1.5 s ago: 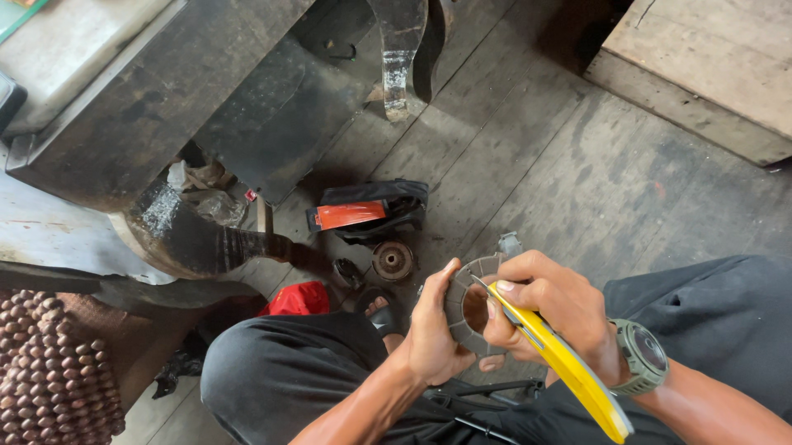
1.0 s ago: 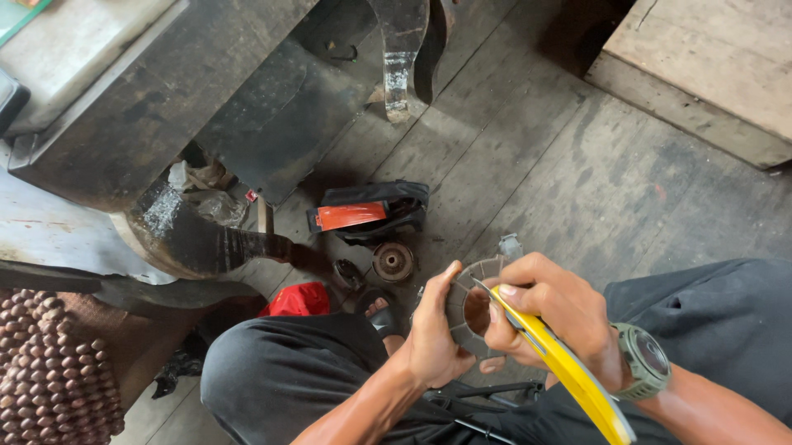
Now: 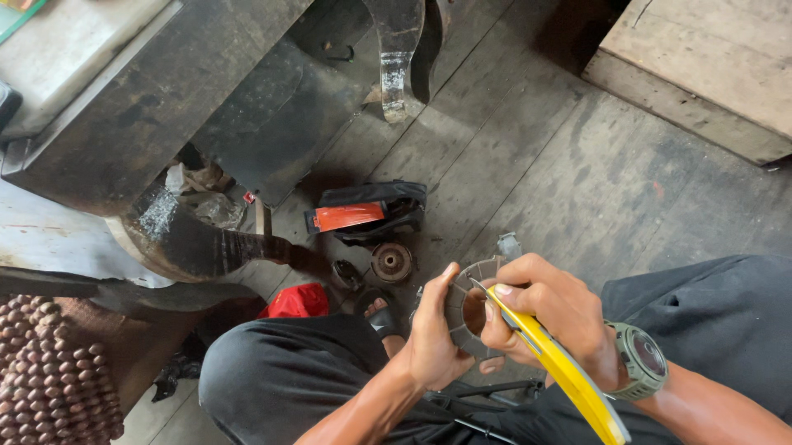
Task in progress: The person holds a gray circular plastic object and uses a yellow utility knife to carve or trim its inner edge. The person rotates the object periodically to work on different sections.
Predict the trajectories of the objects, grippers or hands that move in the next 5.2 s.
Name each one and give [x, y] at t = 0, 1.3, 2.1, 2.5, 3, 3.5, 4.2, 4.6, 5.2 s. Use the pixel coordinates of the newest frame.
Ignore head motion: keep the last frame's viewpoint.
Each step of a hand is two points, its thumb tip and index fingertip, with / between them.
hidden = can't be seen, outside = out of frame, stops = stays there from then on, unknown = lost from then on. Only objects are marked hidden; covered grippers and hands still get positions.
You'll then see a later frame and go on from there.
yellow utility knife: [554, 362] [566, 360] [568, 361] [560, 351] [563, 356] [566, 358] [624, 328] [577, 338] [580, 341]
left hand: [459, 265]/[517, 298] [457, 263]/[516, 294] [461, 263]/[524, 297] [462, 265]/[523, 316] [461, 264]/[515, 316] [461, 266]/[529, 304] [453, 256]/[530, 295] [462, 263]/[530, 281] [461, 262]/[526, 286]
right hand: [491, 302]/[502, 298] [493, 304]/[510, 302] [496, 302]/[507, 300] [492, 289]/[500, 292] [490, 295]/[503, 296] [492, 295]/[502, 296] [545, 289]/[570, 271] [504, 291]/[508, 285] [500, 288]/[506, 283]

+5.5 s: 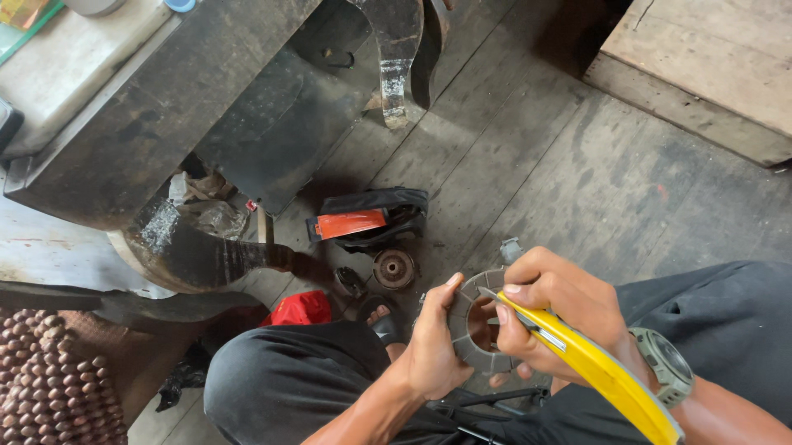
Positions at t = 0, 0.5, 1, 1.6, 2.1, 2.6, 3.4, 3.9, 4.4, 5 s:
gray segmented ring: [495, 321] [495, 321] [494, 323] [495, 324] [493, 323] [494, 324] [495, 325] [497, 324] [499, 326] [503, 338]
yellow utility knife: [587, 361] [585, 363] [583, 366] [583, 369] [576, 369] [579, 371] [584, 371] [580, 367] [579, 366] [637, 356]
left hand: [464, 276]/[529, 297] [461, 277]/[522, 308] [462, 277]/[527, 306] [463, 279]/[529, 314] [461, 277]/[525, 304] [460, 277]/[524, 306] [462, 279]/[526, 312] [463, 280]/[523, 313] [464, 281]/[520, 319] [461, 284]/[536, 339]
right hand: [502, 302]/[515, 300] [501, 304]/[514, 301] [498, 307]/[512, 303] [500, 319]/[511, 312] [496, 318]/[508, 309] [499, 321]/[511, 312] [501, 320]/[518, 311] [501, 318]/[514, 311] [501, 311]/[515, 307] [556, 309]/[575, 295]

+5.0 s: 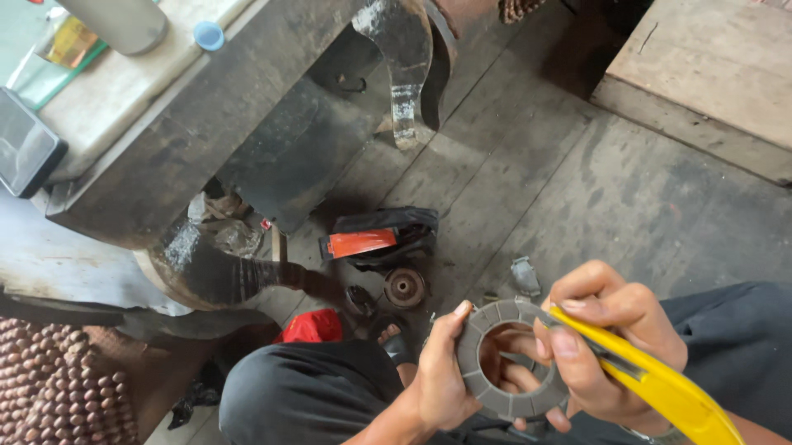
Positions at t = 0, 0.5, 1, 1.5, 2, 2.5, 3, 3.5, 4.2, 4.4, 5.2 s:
yellow utility knife: [646, 377] [650, 375] [632, 381] [580, 398] [574, 396] [571, 393] [575, 389] [580, 389] [578, 387] [577, 392] [579, 395]
left hand: [471, 304]/[546, 359] [526, 335]/[538, 337] [461, 296]/[545, 323] [469, 297]/[548, 301] [467, 297]/[551, 308] [472, 296]/[516, 324] [475, 297]/[515, 316] [475, 300]/[514, 321] [480, 302]/[513, 329] stops
right hand: [565, 330]/[582, 316] [560, 324]/[580, 307] [552, 328]/[571, 315] [514, 341]/[520, 340] [511, 343]/[515, 337] [508, 338]/[517, 335] [506, 329]/[516, 324] [505, 332]/[519, 332] [506, 328]/[515, 329] [509, 335]/[520, 334] [509, 339]/[520, 337]

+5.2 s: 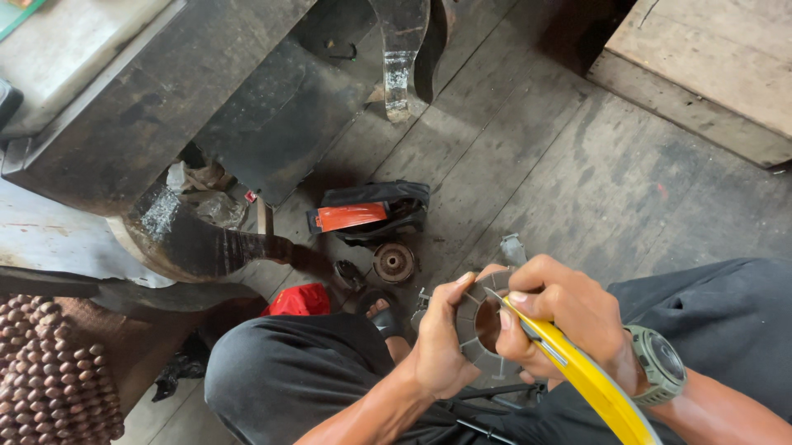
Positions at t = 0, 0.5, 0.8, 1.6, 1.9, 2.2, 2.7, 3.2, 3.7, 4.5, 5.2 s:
yellow utility knife: [577, 365] [571, 365] [569, 363] [571, 363] [571, 361] [569, 364] [572, 364] [598, 368] [592, 370] [568, 379] [577, 373]
left hand: [474, 274]/[512, 298] [469, 269]/[513, 294] [479, 274]/[514, 307] [478, 270]/[516, 296] [477, 270]/[523, 289] [479, 272]/[521, 296] [478, 274]/[520, 300] [472, 272]/[523, 285] [474, 270]/[551, 288] [472, 272]/[515, 307] [471, 269]/[519, 289]
right hand: [507, 309]/[518, 308] [502, 309]/[512, 305] [501, 311]/[514, 306] [502, 303]/[512, 300] [504, 305]/[515, 304] [502, 309]/[511, 299] [506, 305]/[516, 304] [514, 323]/[527, 306] [534, 335]/[547, 317] [507, 328]/[520, 316] [505, 312]/[522, 304]

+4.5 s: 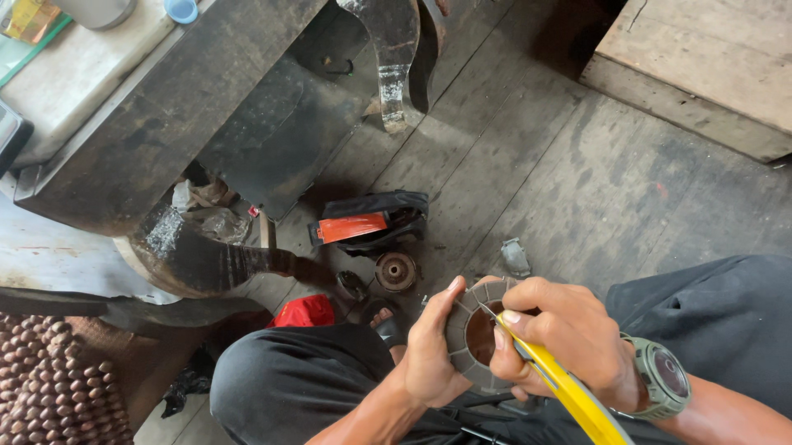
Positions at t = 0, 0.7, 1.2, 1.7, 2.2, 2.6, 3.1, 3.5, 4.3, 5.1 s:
gray segmented ring: [495, 335] [499, 330] [497, 328] [497, 328] [501, 326] [505, 334] [500, 322] [500, 308] [490, 305] [487, 307]
yellow utility knife: [561, 381] [568, 375] [578, 372] [580, 374] [618, 356] [667, 338] [666, 330] [668, 320] [578, 337] [552, 357]
left hand: [464, 278]/[508, 312] [464, 275]/[511, 293] [464, 274]/[509, 290] [462, 274]/[504, 287] [466, 273]/[517, 285] [460, 269]/[540, 299] [456, 276]/[539, 282] [450, 272]/[531, 262] [442, 265]/[513, 244] [443, 273]/[514, 250]
right hand: [500, 332]/[512, 320] [497, 317]/[512, 308] [500, 315]/[516, 311] [499, 317]/[521, 315] [518, 300]/[534, 292] [571, 295]/[585, 283] [574, 285]/[591, 276] [579, 272]/[603, 263] [498, 294]/[511, 283] [488, 319]/[496, 298]

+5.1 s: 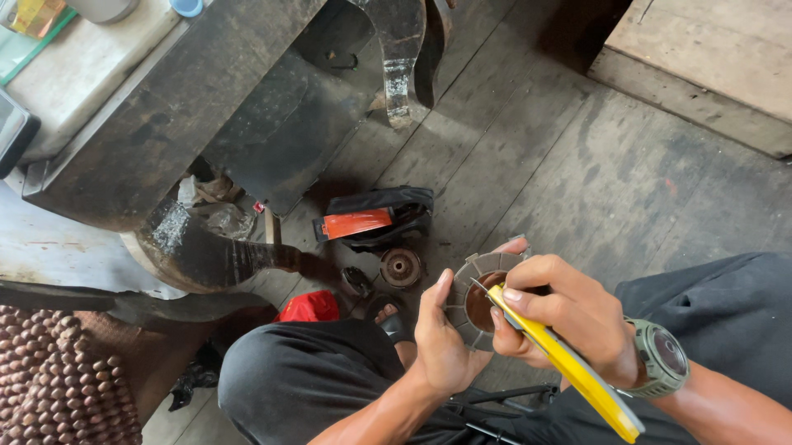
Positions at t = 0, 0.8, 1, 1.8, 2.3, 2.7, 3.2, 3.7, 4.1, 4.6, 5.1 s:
yellow utility knife: [561, 355] [547, 360] [545, 358] [553, 365] [561, 373] [557, 368] [555, 359] [573, 360] [568, 361] [559, 364] [558, 364]
left hand: [449, 270]/[521, 247] [449, 270]/[524, 252] [451, 271]/[525, 251] [454, 272]/[527, 257] [455, 275]/[529, 259] [458, 274]/[531, 258] [455, 273]/[527, 256] [455, 273]/[525, 255] [455, 273]/[525, 257] [456, 275]/[521, 261] [459, 272]/[521, 277]
right hand: [495, 316]/[504, 295] [492, 308]/[495, 296] [493, 302]/[504, 303] [493, 314]/[500, 303] [498, 322]/[512, 316] [496, 311]/[503, 305] [492, 313]/[504, 302] [506, 311]/[523, 309] [498, 312]/[516, 311] [494, 310]/[505, 301] [494, 308]/[504, 298]

